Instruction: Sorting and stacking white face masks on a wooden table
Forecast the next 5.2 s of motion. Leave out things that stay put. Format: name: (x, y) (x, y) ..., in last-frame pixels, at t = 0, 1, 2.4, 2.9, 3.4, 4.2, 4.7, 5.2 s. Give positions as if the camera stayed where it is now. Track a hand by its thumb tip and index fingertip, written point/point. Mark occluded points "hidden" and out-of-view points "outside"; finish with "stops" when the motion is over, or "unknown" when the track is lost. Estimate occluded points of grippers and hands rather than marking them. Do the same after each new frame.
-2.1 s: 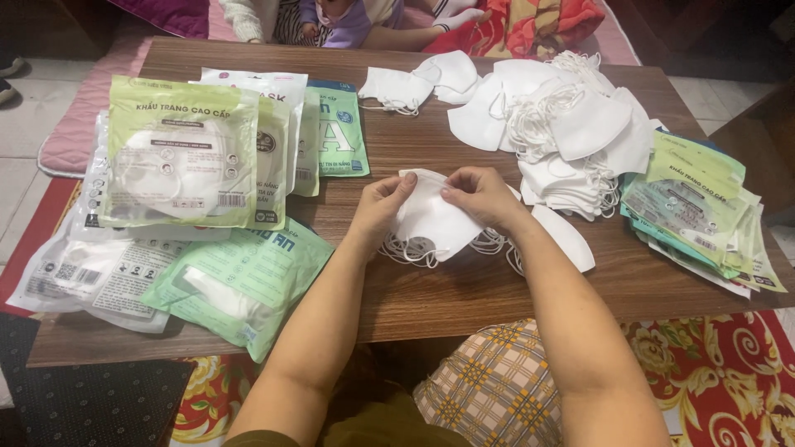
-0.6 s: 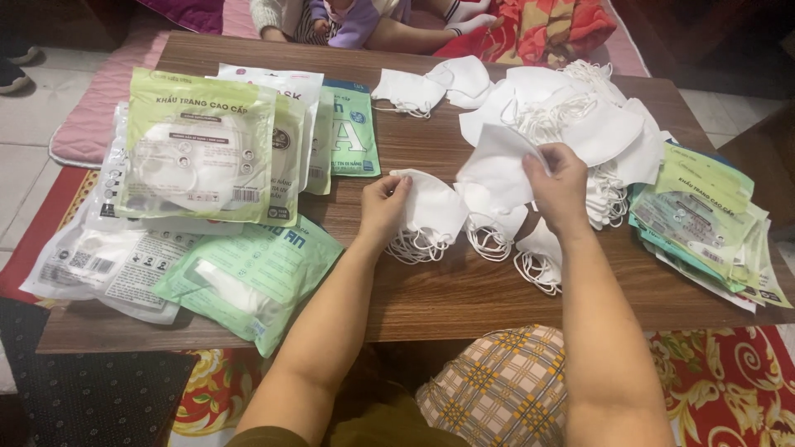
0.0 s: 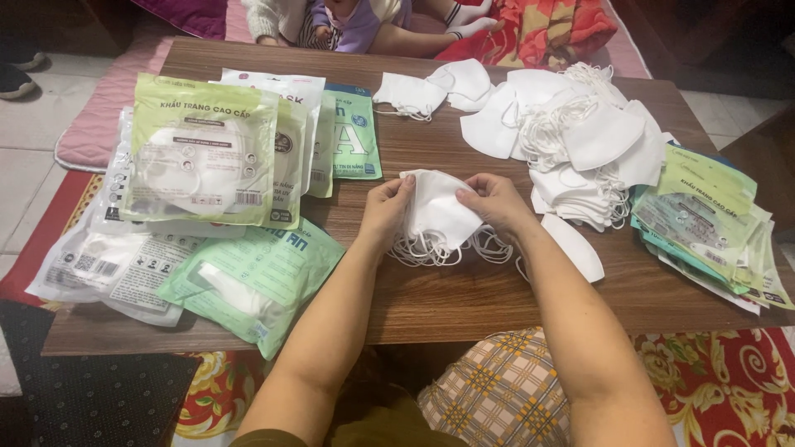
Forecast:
white folded face mask: hidden (486, 208) (449, 215) hidden hidden hidden hidden hidden
white folded face mask: hidden hidden hidden (495, 217) (495, 217) (476, 196) (446, 212) (444, 210)
right hand: (458, 192)/(461, 188) (490, 213)/(502, 181) (464, 196)/(463, 190) (485, 179)/(486, 174) (487, 220)/(503, 187) (490, 181)/(493, 175) (465, 196)/(464, 191) (463, 193)/(463, 189)

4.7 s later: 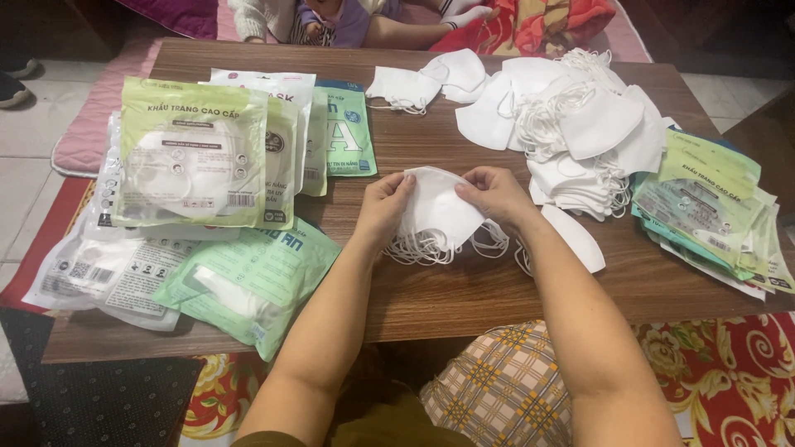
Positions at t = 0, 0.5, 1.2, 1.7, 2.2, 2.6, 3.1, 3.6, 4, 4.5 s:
white folded face mask: hidden hidden (486, 206) (488, 202) (464, 187) (435, 201) (432, 202) hidden hidden hidden
left hand: (410, 177)/(416, 174) (412, 177)/(416, 171) (394, 173)/(397, 170) (396, 176)/(400, 171) (400, 175)/(408, 170) (401, 171)/(410, 168) (411, 176)/(413, 168) (398, 171)/(399, 164) (399, 171)/(400, 165) (402, 176)/(403, 169)
right hand: (460, 189)/(459, 183) (459, 185)/(459, 181) (486, 212)/(505, 181) (494, 195)/(507, 180) (478, 174)/(482, 167) (450, 187)/(455, 182) (444, 188)/(450, 184) (480, 217)/(497, 189) (480, 219)/(502, 185) (482, 220)/(503, 194)

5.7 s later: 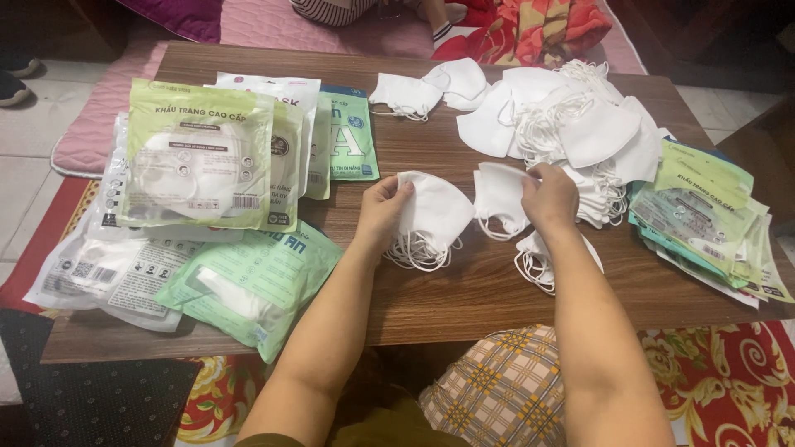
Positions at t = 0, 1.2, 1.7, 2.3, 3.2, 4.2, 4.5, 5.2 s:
stack of white face masks: (432, 215) (433, 217) (436, 212) (425, 212) (405, 213) (443, 228) (442, 223) (380, 180)
white folded face mask: (501, 195) (440, 209) hidden hidden hidden hidden hidden hidden
white folded face mask: hidden (526, 198) (495, 189) (481, 185) (465, 196) (465, 224) hidden hidden
left hand: (409, 184)/(410, 177) (413, 183)/(415, 174) (412, 183)/(412, 173) (403, 182)/(398, 176) (385, 178)/(386, 176) (408, 183)/(415, 179) (409, 182)/(418, 181) (363, 159)/(377, 155)
right hand: (525, 183)/(527, 177) (459, 187)/(463, 183) (499, 205)/(516, 180) (489, 185)/(498, 171) (448, 189)/(450, 165) (474, 217)/(469, 205) (474, 207)/(471, 199) (428, 217)/(450, 182)

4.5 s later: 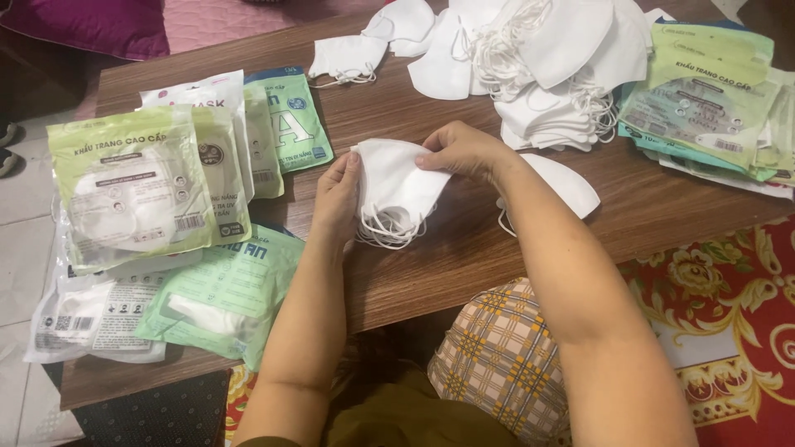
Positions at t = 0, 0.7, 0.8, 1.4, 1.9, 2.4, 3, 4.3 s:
stack of white face masks: (396, 187) (326, 161) (328, 159) (397, 177) (407, 184) (406, 184) (414, 188) (416, 186)
pile of white masks with tangled loops: hidden (378, 190) (378, 188) (483, 122) (491, 122) (478, 120) stops
white folded face mask: hidden hidden hidden hidden hidden (485, 103) (419, 178) hidden
left hand: (350, 156)/(362, 152) (301, 145)/(318, 137) (298, 147)/(317, 139) (356, 148)/(361, 144) (371, 156)/(374, 151) (371, 157)/(376, 152) (373, 157)/(381, 153) (382, 160)/(385, 153)
right hand: (420, 163)/(423, 155) (385, 185)/(404, 143) (382, 195)/(400, 143) (508, 130)/(529, 95) (526, 115)/(532, 88) (500, 95)/(501, 85) (421, 156)/(421, 149) (508, 136)/(543, 86)

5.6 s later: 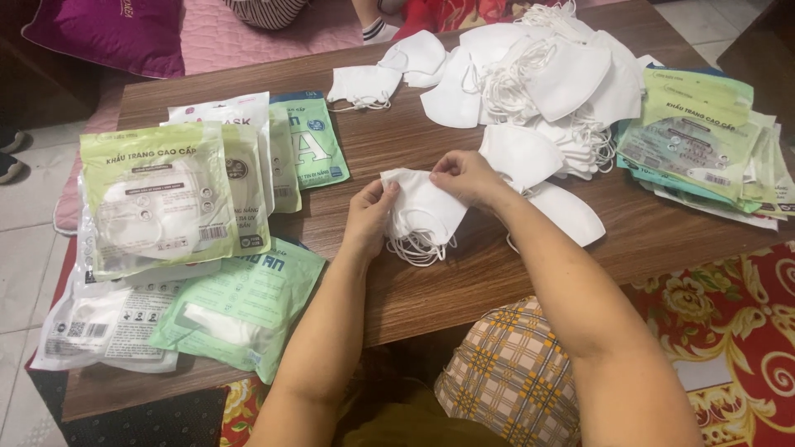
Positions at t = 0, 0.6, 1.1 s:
stack of white face masks: (422, 215) (396, 203) (424, 210)
right hand: (436, 176)/(437, 172) (515, 167)/(536, 139) (524, 166)/(536, 141)

